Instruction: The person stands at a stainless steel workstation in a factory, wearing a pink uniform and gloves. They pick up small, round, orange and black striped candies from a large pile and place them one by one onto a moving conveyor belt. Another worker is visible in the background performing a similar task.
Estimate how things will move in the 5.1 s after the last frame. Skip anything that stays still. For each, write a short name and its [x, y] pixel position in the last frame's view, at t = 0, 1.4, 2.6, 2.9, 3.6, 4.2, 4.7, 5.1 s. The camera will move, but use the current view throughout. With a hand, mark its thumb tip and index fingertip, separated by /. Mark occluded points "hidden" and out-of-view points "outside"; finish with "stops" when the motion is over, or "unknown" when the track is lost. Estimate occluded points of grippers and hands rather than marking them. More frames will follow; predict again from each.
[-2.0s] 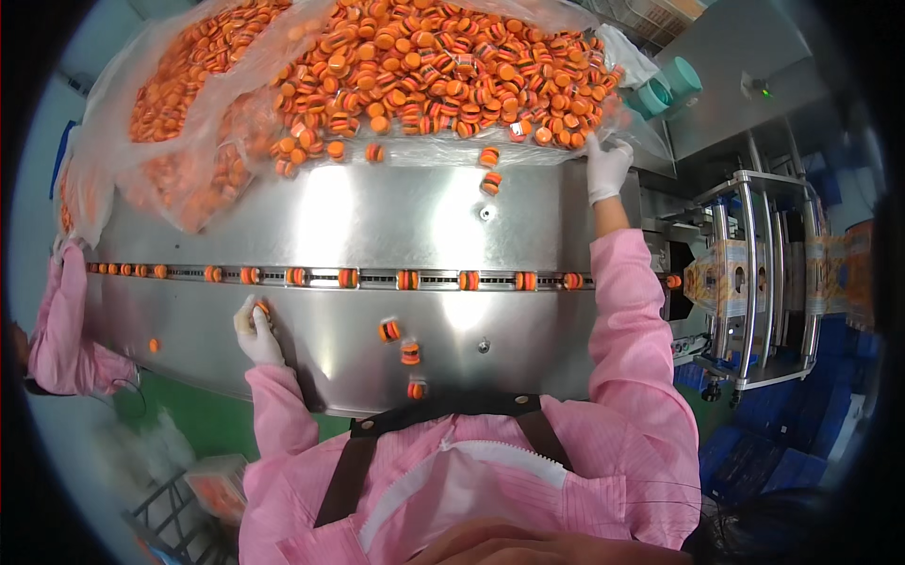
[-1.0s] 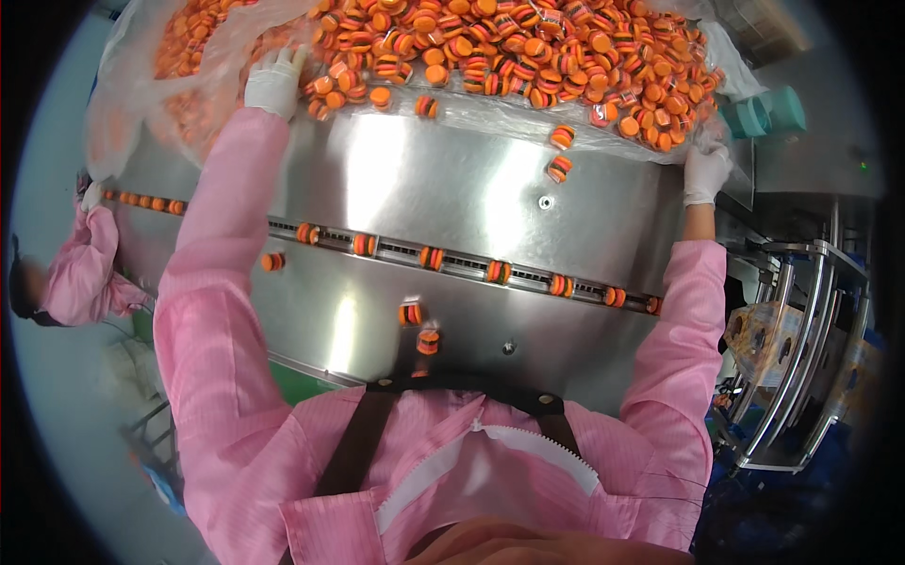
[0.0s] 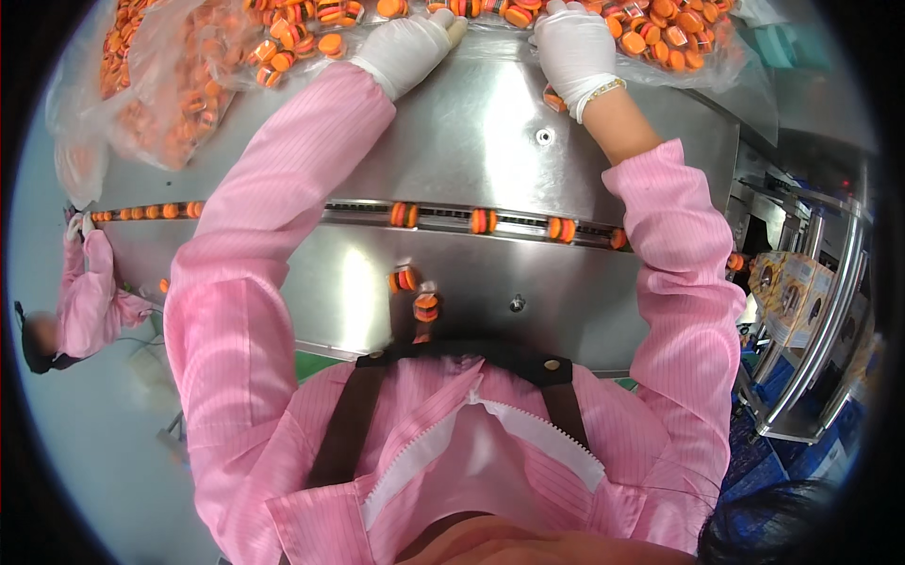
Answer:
clear plastic bag of orange candies: [488, 17] [507, 46] [492, 37] stops
orange striped burger candy: [251, 247] [251, 247] [251, 247] [251, 247] [251, 247] [247, 229] [266, 247] [266, 248]
orange striped burger candy: hidden hidden [678, 182] [685, 203] [658, 176] [632, 197] [396, 199] [511, 215]
left hand: [423, 39]/[451, 23] [473, 83]/[465, 82] [454, 204]/[451, 194] [381, 249]/[375, 239] [311, 254]/[302, 238] [256, 225]/[240, 214] [273, 233]/[269, 223] [274, 233]/[270, 223]
right hand: [544, 38]/[550, 37] [547, 105]/[541, 97] [609, 171]/[621, 155] [683, 206]/[698, 197] [669, 186]/[660, 167] [627, 205]/[640, 193] [396, 200]/[401, 189] [555, 191]/[554, 175]

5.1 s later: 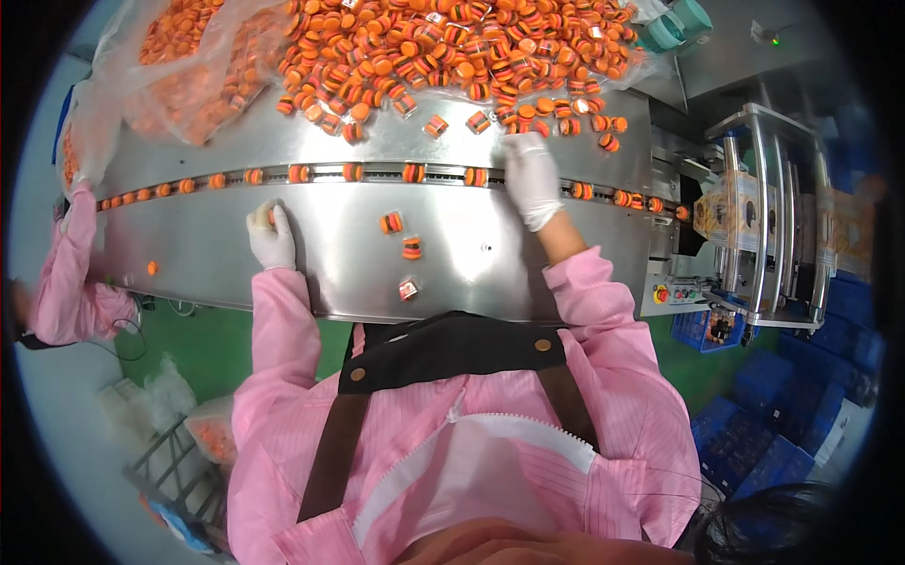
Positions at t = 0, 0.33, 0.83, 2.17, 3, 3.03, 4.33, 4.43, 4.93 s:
green-faced burger candy: [537, 144] [537, 145] [554, 143] [548, 146] [498, 228] [500, 224] stops
orange striped burger candy: hidden hidden hidden [548, 165] [473, 253] [455, 265] stops
left hand: [277, 207]/[274, 201] [277, 206]/[273, 200] [276, 206]/[273, 201] [277, 203]/[275, 197] [280, 198]/[278, 193] [281, 198]/[279, 193] [273, 199]/[271, 188] [273, 200]/[268, 186] [277, 195]/[273, 179]
right hand: [507, 154]/[505, 143] [525, 153]/[541, 140] [542, 139]/[553, 135] [550, 142]/[541, 131] [483, 236]/[484, 218] [485, 233]/[485, 214] [493, 223]/[498, 208] stops

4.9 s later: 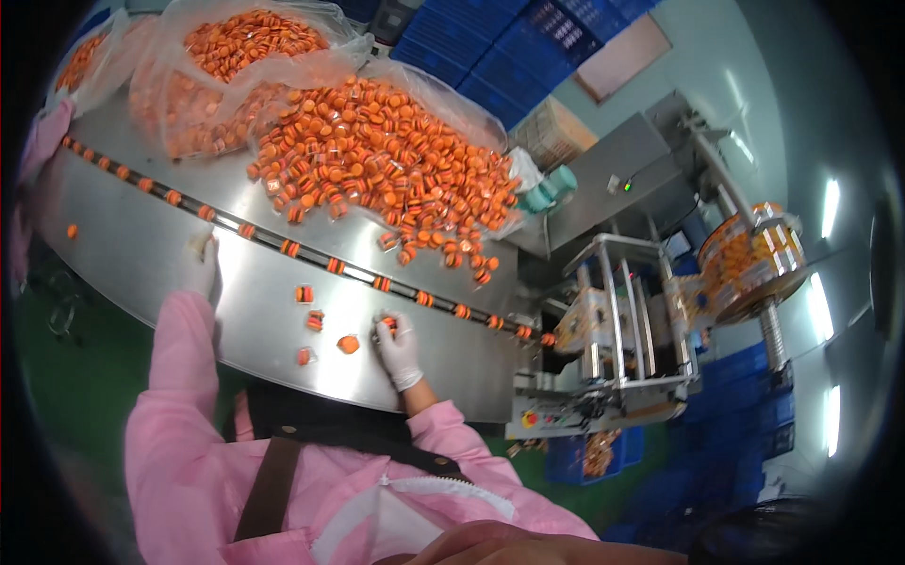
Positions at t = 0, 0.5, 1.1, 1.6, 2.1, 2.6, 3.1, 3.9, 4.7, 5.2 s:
green-faced burger candy: [387, 325] [382, 324] [382, 324] [382, 324] [383, 324] [382, 324] [379, 321] [391, 318] [372, 311] [367, 318]
left hand: [208, 242]/[210, 227] [212, 246]/[212, 235] [216, 246]/[214, 239] [216, 246]/[215, 238] [216, 247]/[215, 241] [214, 248]/[213, 242] [217, 247]/[214, 242] [223, 248]/[223, 244] [216, 243]/[213, 240] [215, 245]/[214, 234]
right hand: [380, 325]/[380, 317] [375, 325]/[376, 316] [375, 323]/[376, 314] [374, 322]/[376, 316] [374, 322]/[377, 315] [374, 323]/[376, 316] [370, 321]/[375, 314] [379, 316]/[384, 310] [364, 313]/[367, 304] [365, 321]/[367, 311]

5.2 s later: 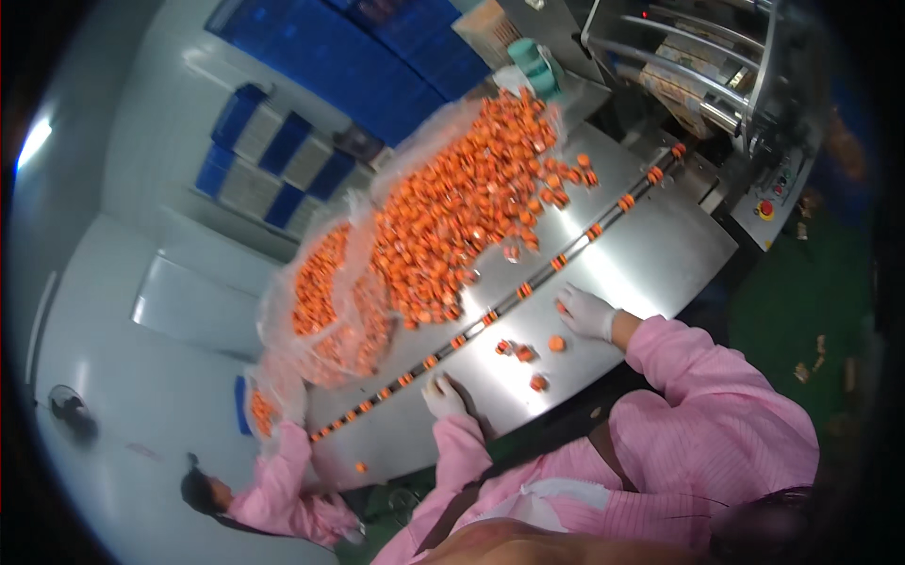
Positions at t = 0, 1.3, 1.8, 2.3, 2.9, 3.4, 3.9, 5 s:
green-faced burger candy: [561, 307] [571, 298] [561, 300] [570, 300] [575, 299] [576, 296] [572, 303] [578, 297]

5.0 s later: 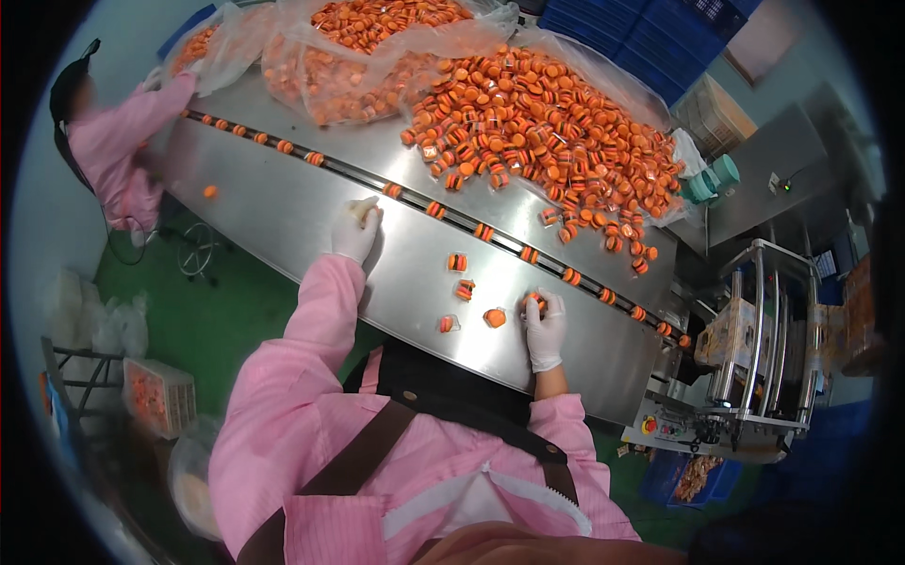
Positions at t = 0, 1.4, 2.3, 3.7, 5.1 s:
green-faced burger candy: [534, 304] [521, 307] stops
orange striped burger candy: hidden hidden hidden [600, 181] [534, 309]
left hand: [373, 211]/[375, 202] [425, 223]/[422, 214] [402, 251]/[401, 257] [412, 261]/[406, 254] [430, 199]/[435, 178]
right hand: [528, 301]/[534, 292] [505, 310]/[515, 304] [610, 183]/[608, 193] [593, 182]/[601, 171] [534, 312]/[534, 299]

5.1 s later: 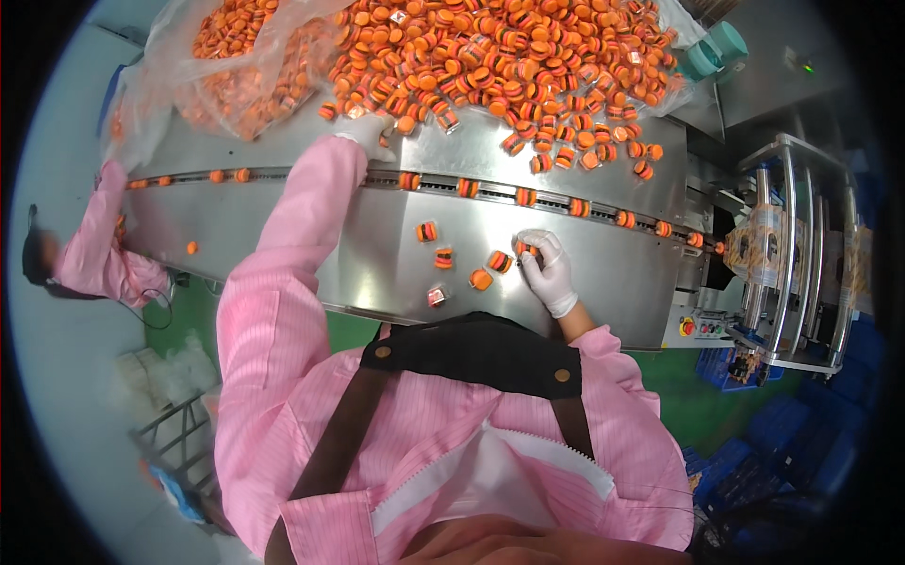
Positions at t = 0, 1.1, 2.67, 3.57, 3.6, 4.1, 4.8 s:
orange striped burger candy: [406, 124] [407, 123] [322, 175] [447, 187] stops
orange striped burger candy: hidden hidden hidden [299, 170] [303, 174] [365, 177] [459, 188]
left hand: [387, 159]/[384, 135] [416, 127]/[398, 128] [313, 185]/[314, 169] [317, 167]/[304, 173] [314, 173]/[300, 179] [395, 143]/[395, 127] [400, 149]/[404, 134]

